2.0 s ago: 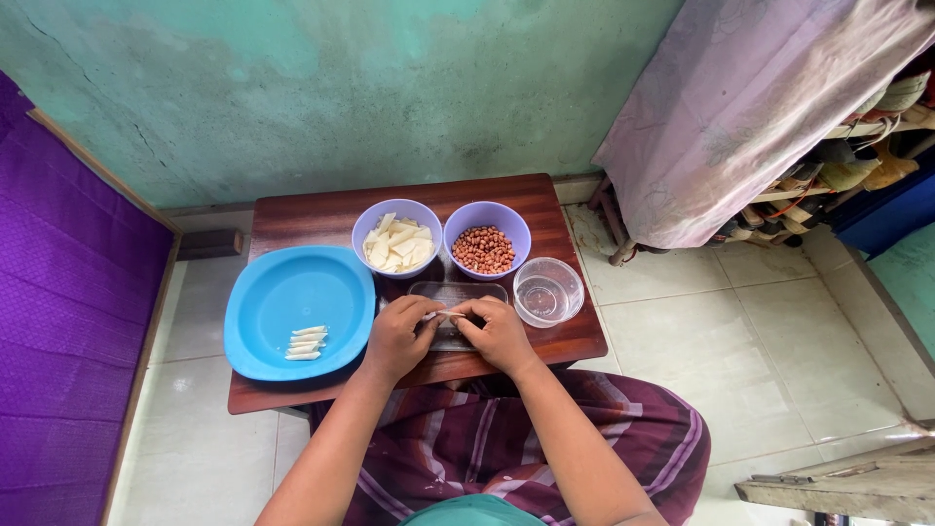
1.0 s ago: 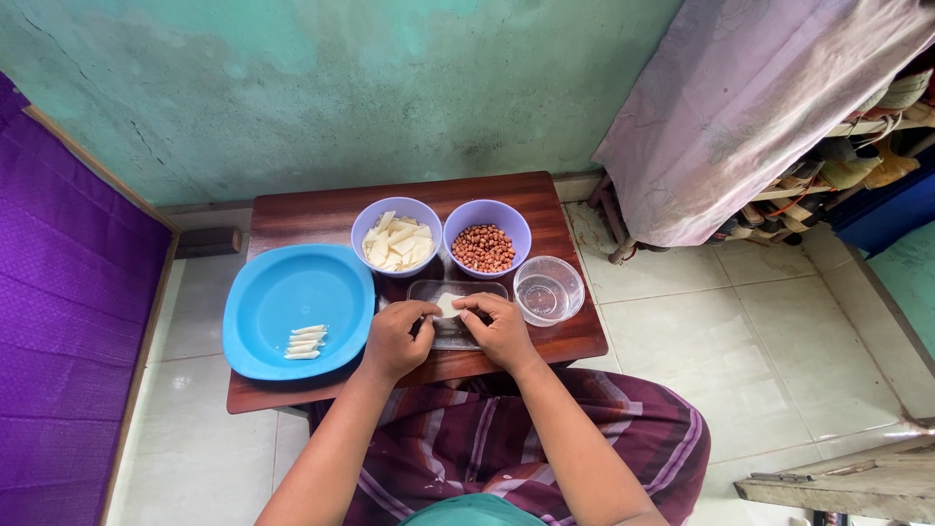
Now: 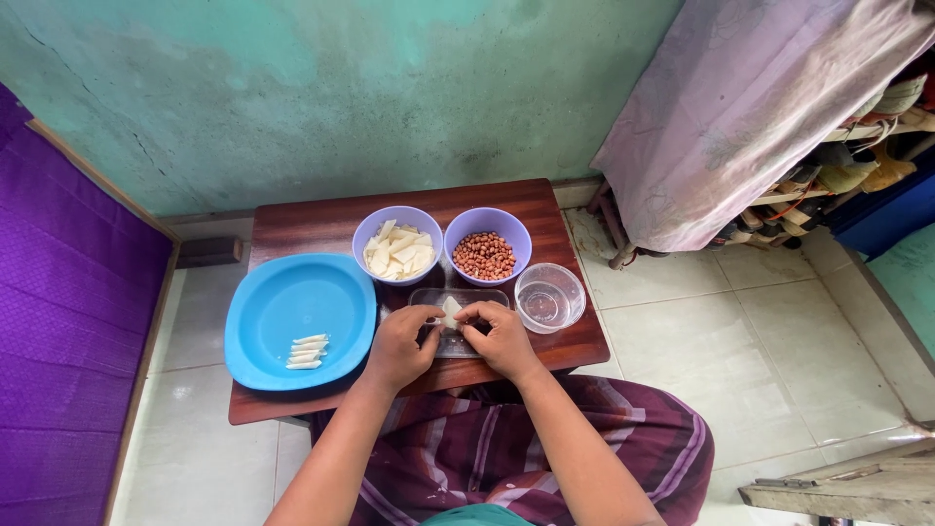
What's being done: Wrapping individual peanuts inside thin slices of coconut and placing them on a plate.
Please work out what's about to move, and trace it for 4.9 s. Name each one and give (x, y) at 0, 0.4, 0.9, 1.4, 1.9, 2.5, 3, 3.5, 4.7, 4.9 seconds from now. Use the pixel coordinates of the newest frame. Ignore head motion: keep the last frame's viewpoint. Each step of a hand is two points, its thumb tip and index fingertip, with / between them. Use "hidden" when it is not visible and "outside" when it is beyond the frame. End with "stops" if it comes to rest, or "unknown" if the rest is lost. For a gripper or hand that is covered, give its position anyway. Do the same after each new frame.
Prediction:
left hand: (439, 329)/(445, 320) (443, 330)/(446, 327) (439, 330)/(444, 328) (435, 330)/(443, 329) (437, 329)/(445, 323) (448, 335)/(447, 324) (445, 336)/(447, 322) (451, 334)/(447, 317) (463, 327)/(467, 320) (471, 269)/(481, 243)
right hand: (462, 329)/(457, 323) (461, 328)/(458, 320) (462, 328)/(458, 321) (462, 322)/(457, 316) (454, 329)/(452, 315) (452, 327)/(456, 325) (457, 327)/(460, 323) (457, 330)/(458, 316) (485, 297)/(483, 268) (508, 264)/(502, 231)

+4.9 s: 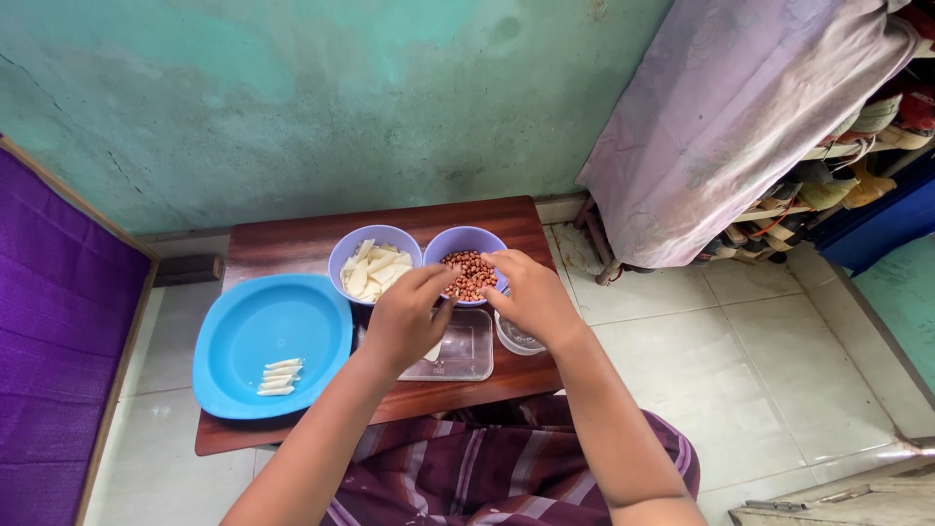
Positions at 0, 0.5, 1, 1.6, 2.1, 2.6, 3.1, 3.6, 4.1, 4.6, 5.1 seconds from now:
left hand: (450, 300)/(459, 273) (451, 275)/(455, 255) (458, 276)/(459, 261) stops
right hand: (489, 293)/(482, 259) (477, 287)/(476, 264) (479, 285)/(473, 261) (480, 278)/(476, 262) stops

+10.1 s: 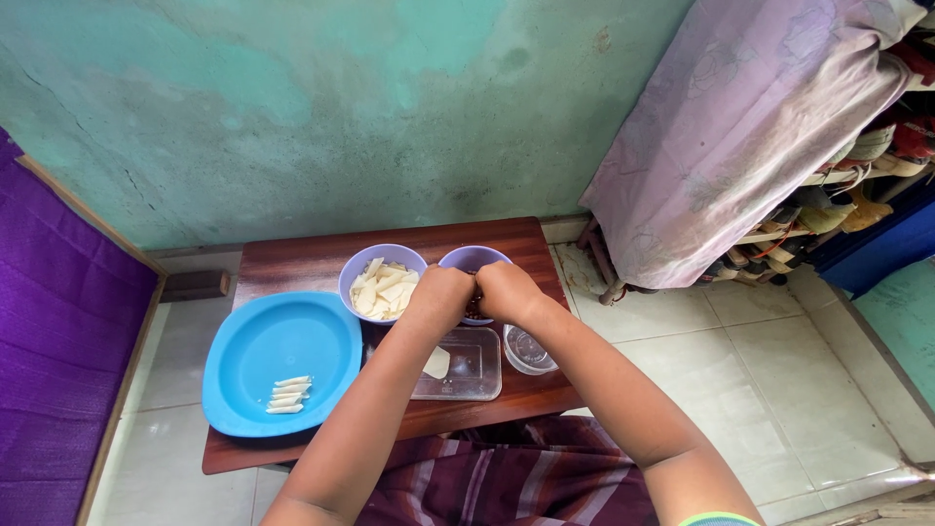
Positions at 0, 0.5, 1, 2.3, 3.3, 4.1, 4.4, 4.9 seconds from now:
reddish-brown peanut: hidden hidden (472, 303) (444, 398) (467, 377) (438, 376) stops
left hand: (458, 292)/(462, 299) (452, 299)/(456, 307) (458, 314)/(464, 311) (451, 398)/(451, 397) (432, 400)/(432, 390) (423, 383)/(429, 381) stops
right hand: (482, 301)/(484, 301) (476, 308)/(482, 308) (477, 313)/(480, 310) (462, 395)/(447, 396) (466, 379)/(460, 373) (442, 377)/(435, 371) stops

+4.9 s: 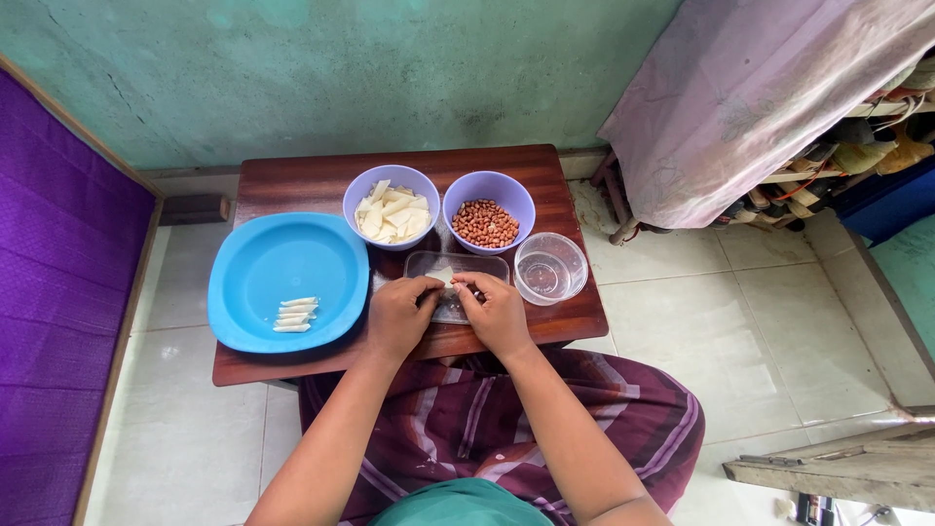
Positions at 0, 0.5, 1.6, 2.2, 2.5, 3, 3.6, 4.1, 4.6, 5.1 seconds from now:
thin white coconut slice: (443, 279) (444, 283) (452, 292) stops
left hand: (433, 293)/(439, 290) (437, 295)/(440, 293) (445, 295)/(443, 290) (449, 298)/(445, 294) stops
right hand: (458, 287)/(453, 281) (456, 289)/(451, 284) (458, 292)/(450, 288) (456, 301)/(448, 290) (454, 304)/(448, 288) (452, 304)/(448, 295) (452, 307)/(449, 297) (451, 300)/(451, 295) stops

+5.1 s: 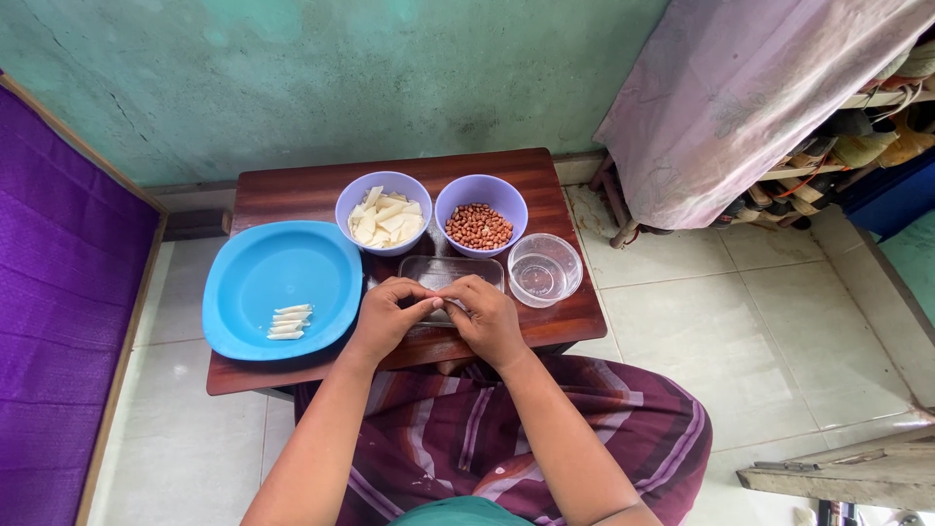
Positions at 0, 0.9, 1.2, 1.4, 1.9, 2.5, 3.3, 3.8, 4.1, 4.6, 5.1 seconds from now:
right hand: (440, 302)/(436, 298) (429, 298)/(429, 295) (426, 297)/(425, 291) (426, 297)/(427, 291) (432, 291)/(434, 289) (432, 294)/(431, 293) (433, 293)/(433, 292) (439, 285)/(447, 259) (439, 291)/(439, 269) (435, 290)/(434, 277) (437, 291)/(437, 293)

